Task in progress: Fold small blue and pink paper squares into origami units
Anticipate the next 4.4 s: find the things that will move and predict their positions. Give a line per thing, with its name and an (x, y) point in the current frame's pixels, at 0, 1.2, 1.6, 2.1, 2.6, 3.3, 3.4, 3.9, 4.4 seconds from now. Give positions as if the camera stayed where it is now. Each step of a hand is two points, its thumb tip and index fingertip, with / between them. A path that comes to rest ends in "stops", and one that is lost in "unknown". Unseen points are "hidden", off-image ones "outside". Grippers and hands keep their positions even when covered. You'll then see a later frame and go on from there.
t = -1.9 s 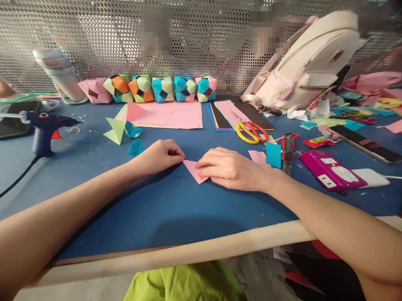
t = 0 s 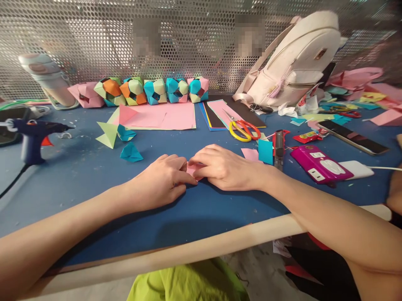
left hand: (182, 182)/(197, 185) (185, 197)/(188, 198) (186, 198)/(189, 198) (189, 202)/(192, 197) (188, 200)/(189, 199) (189, 198)/(187, 204) (188, 198)/(188, 203) (188, 200)/(189, 201) (190, 194)/(193, 188)
right hand: (201, 172)/(195, 179) (221, 157)/(215, 169) (192, 170)/(174, 152) (193, 196)/(176, 165) (173, 163)/(178, 171) (222, 187)/(208, 153) (211, 206)/(195, 168) (230, 207)/(210, 170) (201, 198)/(192, 173)

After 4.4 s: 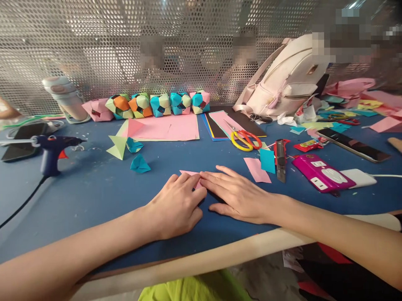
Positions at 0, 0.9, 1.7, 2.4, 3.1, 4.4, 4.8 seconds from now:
small pink origami paper: (198, 181) (200, 180) (197, 158) (189, 161) (196, 170) (197, 180) (198, 181)
left hand: (196, 204)/(199, 198) (187, 174)/(191, 163) (180, 166)/(180, 165) (185, 158)/(184, 157) (181, 167)/(184, 167) (183, 177)/(193, 184) (184, 182)/(198, 186)
right hand: (207, 207)/(197, 183) (213, 201)/(204, 186) (207, 158)/(205, 153) (199, 163)/(203, 166) (205, 167)/(208, 171) (205, 172)/(196, 179) (210, 177)/(199, 182)

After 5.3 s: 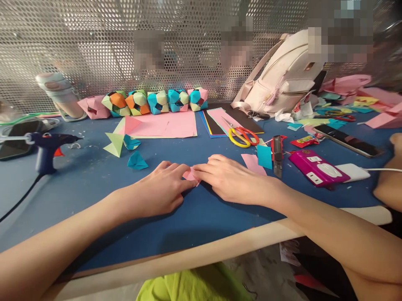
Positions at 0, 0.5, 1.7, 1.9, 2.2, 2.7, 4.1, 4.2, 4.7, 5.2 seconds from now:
small pink origami paper: (191, 176) (192, 176) (194, 173) (194, 173) (191, 171) (197, 174) (193, 168) stops
left hand: (180, 191)/(192, 188) (179, 190)/(192, 186) (180, 192)/(194, 185) (180, 192)/(193, 185) (180, 183)/(196, 176) (188, 166)/(187, 157) (194, 165)/(195, 160) (191, 163)/(192, 158) (189, 168)/(190, 160) (189, 170)/(191, 164)
right hand: (211, 177)/(192, 176) (211, 176)/(197, 179) (221, 172)/(217, 179) (218, 166)/(214, 173) (201, 182)/(188, 171) (200, 165)/(190, 167) (198, 160)/(197, 154) (198, 161)/(198, 154) (196, 162)/(200, 156) (198, 156)/(200, 161)

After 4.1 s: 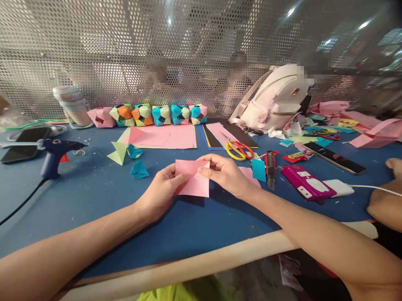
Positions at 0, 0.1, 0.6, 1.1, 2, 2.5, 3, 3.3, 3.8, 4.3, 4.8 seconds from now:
small pink origami paper: (193, 178) (194, 177) (192, 178) (193, 179) (194, 183) (197, 185) (198, 188) (195, 184) (194, 184) (195, 185) (194, 187)
left hand: (195, 175)/(195, 171) (192, 173)/(192, 169) (190, 177)/(190, 171) (190, 180)/(192, 174) (187, 176)/(191, 178) (192, 176)/(196, 181) (199, 179)/(193, 191) (198, 176)/(190, 188) stops
right hand: (198, 170)/(197, 165) (197, 172)/(198, 165) (197, 172)/(200, 167) (198, 167)/(200, 172) (202, 166)/(194, 167) (201, 168)/(192, 165) (199, 172)/(200, 175) (195, 179)/(196, 172) (194, 175)/(199, 179) (197, 178)/(199, 179) (196, 179)/(196, 181)

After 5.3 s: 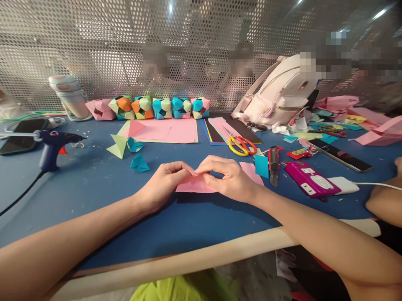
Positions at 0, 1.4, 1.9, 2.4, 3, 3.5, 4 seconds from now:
right hand: (205, 174)/(195, 178) (201, 172)/(203, 174) (203, 171)/(197, 173) (204, 178)/(195, 178) (201, 175)/(197, 176) (201, 173)/(201, 178) (202, 176)/(202, 182)

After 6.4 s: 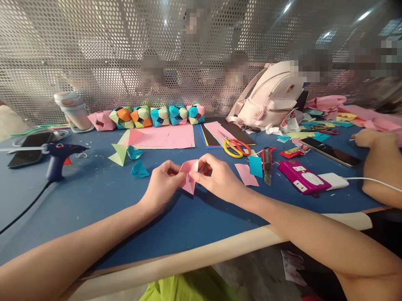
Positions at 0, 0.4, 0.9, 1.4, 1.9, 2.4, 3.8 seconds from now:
small pink origami paper: (189, 176) (188, 178) (189, 183) (187, 184) (187, 182) (190, 182) (191, 184)
right hand: (192, 173)/(200, 172) (192, 172)/(199, 176) (198, 176)/(188, 180) (195, 179)/(184, 179) (189, 171)/(188, 177) (188, 173)/(190, 177) (192, 172)/(192, 179)

